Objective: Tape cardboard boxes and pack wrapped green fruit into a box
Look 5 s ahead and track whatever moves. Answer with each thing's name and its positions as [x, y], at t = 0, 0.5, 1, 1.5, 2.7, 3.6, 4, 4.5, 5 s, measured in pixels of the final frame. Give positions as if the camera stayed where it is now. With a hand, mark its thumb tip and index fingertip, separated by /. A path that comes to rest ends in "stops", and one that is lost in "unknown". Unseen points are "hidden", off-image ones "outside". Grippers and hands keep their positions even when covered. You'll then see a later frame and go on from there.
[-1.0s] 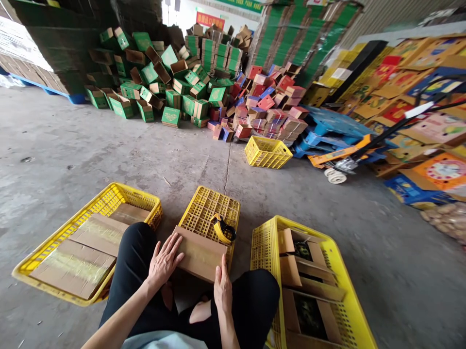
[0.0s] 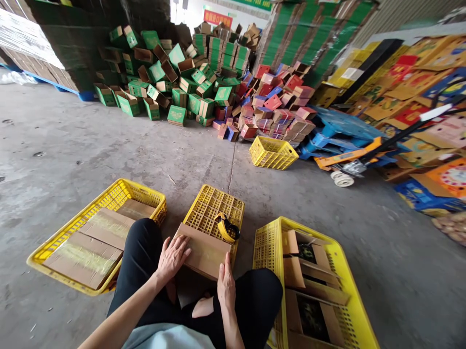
left hand: [188, 249]/[191, 238] [191, 260]/[193, 245] [191, 261]/[196, 247] [191, 258]/[194, 244] [197, 273]/[200, 256] [192, 261]/[190, 243] [184, 253]/[190, 242] [185, 255]/[187, 239] [200, 262]/[196, 239]
right hand: [221, 265]/[226, 253] [204, 261]/[203, 249] [212, 260]/[210, 249] [208, 258]/[205, 246] [208, 270]/[205, 258] [205, 265]/[206, 256] [191, 252]/[186, 240] [201, 259]/[202, 247] [226, 264]/[228, 251]

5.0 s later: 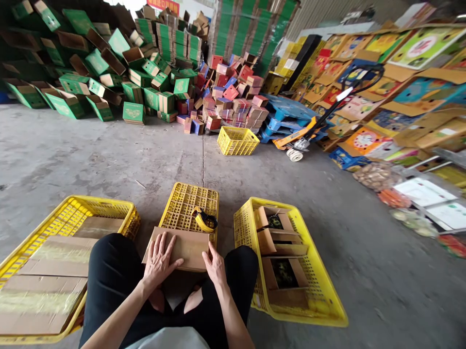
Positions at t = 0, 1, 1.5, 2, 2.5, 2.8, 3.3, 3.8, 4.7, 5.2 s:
taped brown cardboard box: [177, 250] [176, 249] [176, 249] [178, 247] [179, 247] [178, 247] [179, 247] [181, 248] [185, 242] [195, 244]
left hand: [181, 257]/[173, 236] [183, 262]/[178, 241] [179, 264]/[181, 249] [181, 264]/[187, 251] [161, 250]/[160, 237] [176, 250]/[181, 239] [169, 249]/[170, 237] [153, 252]/[151, 242] [198, 268]/[199, 241] [202, 266]/[210, 246]
right hand: [206, 250]/[207, 239] [195, 260]/[193, 249] [195, 262]/[188, 251] [192, 260]/[192, 247] [196, 252]/[197, 242] [184, 251]/[179, 239] [193, 250]/[194, 241] [198, 255]/[206, 239] unknown

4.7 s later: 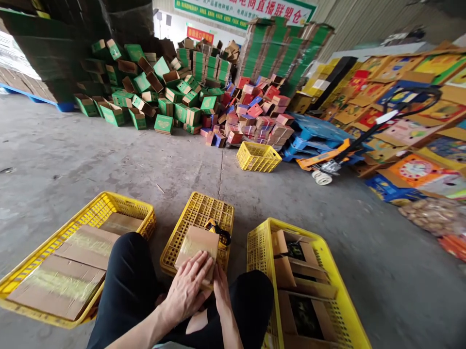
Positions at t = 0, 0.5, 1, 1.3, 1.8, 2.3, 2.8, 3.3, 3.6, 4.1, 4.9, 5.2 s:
taped brown cardboard box: [198, 257] [207, 261] stops
left hand: [208, 288]/[212, 259] [212, 287]/[222, 266] [221, 288]/[227, 264] [209, 287]/[216, 260] [209, 276]/[206, 250] [210, 281]/[208, 254] [212, 280]/[207, 251] [197, 290]/[199, 261] [201, 272]/[203, 250] [206, 267]/[206, 247] [201, 286]/[204, 262] [210, 293]/[213, 267]

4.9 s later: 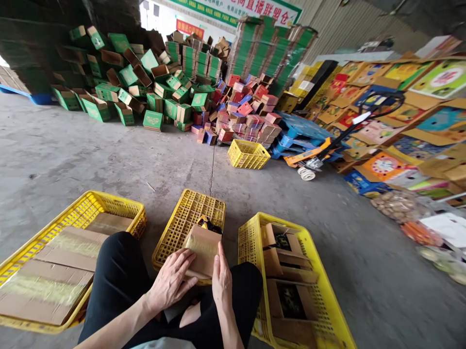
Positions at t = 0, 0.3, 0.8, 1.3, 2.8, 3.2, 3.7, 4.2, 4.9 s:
taped brown cardboard box: [201, 253] [202, 254] [202, 255] [202, 256] [203, 254] [202, 256] [195, 261] [184, 259] [182, 259]
left hand: [194, 278]/[197, 255] [203, 284]/[206, 260] [210, 287]/[210, 258] [208, 282]/[215, 259] [207, 281]/[207, 248] [194, 276]/[198, 253] [205, 286]/[203, 258] [207, 280]/[215, 262] [193, 285]/[202, 261]
right hand: [217, 257]/[218, 243] [218, 257]/[218, 244] [213, 259]/[215, 249] [222, 264]/[214, 255] [214, 244]/[216, 239] [217, 247]/[218, 241] [227, 254]/[218, 250] [220, 256]/[213, 255] [211, 258]/[208, 256]

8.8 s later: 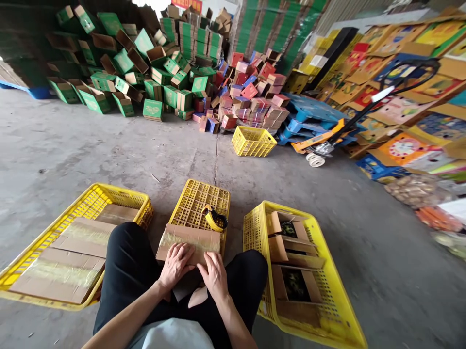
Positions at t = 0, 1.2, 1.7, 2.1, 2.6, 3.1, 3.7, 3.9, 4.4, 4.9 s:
left hand: [195, 264]/[195, 245] [174, 256]/[173, 239] [172, 261]/[170, 242] [171, 258]/[168, 241] [169, 259]/[169, 242] [173, 253]/[174, 237] [189, 257]/[191, 240] [189, 258]/[190, 239] [189, 260]/[192, 242] [188, 260]/[195, 248]
right hand: [201, 261]/[200, 251] [183, 244]/[177, 233] [176, 249]/[171, 237] [175, 244]/[170, 233] [175, 252]/[168, 241] [185, 248]/[186, 234] [205, 252]/[213, 237] [209, 250]/[220, 234] [209, 264]/[218, 249] [201, 258]/[197, 251]

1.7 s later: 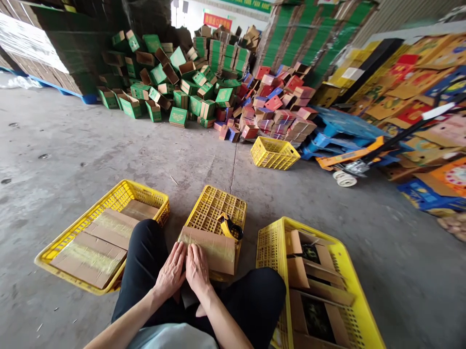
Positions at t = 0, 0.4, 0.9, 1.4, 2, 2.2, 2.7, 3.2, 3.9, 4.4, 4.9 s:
left hand: [186, 267]/[187, 247] [186, 264]/[185, 247] [184, 265]/[185, 247] [188, 259]/[190, 243] [203, 266]/[206, 249] [203, 267]/[205, 247] [203, 270]/[207, 252] [201, 269]/[209, 259] [192, 268]/[198, 253] [200, 270]/[212, 253] [185, 270]/[203, 250]
right hand: [191, 256]/[187, 243] [190, 250]/[186, 239] [190, 259]/[185, 246] [200, 256]/[202, 242] [220, 264]/[229, 249] [223, 262]/[236, 248] [223, 278]/[234, 263] [215, 270]/[211, 261] [206, 270]/[211, 252] [211, 271]/[207, 259] [209, 264]/[216, 250]

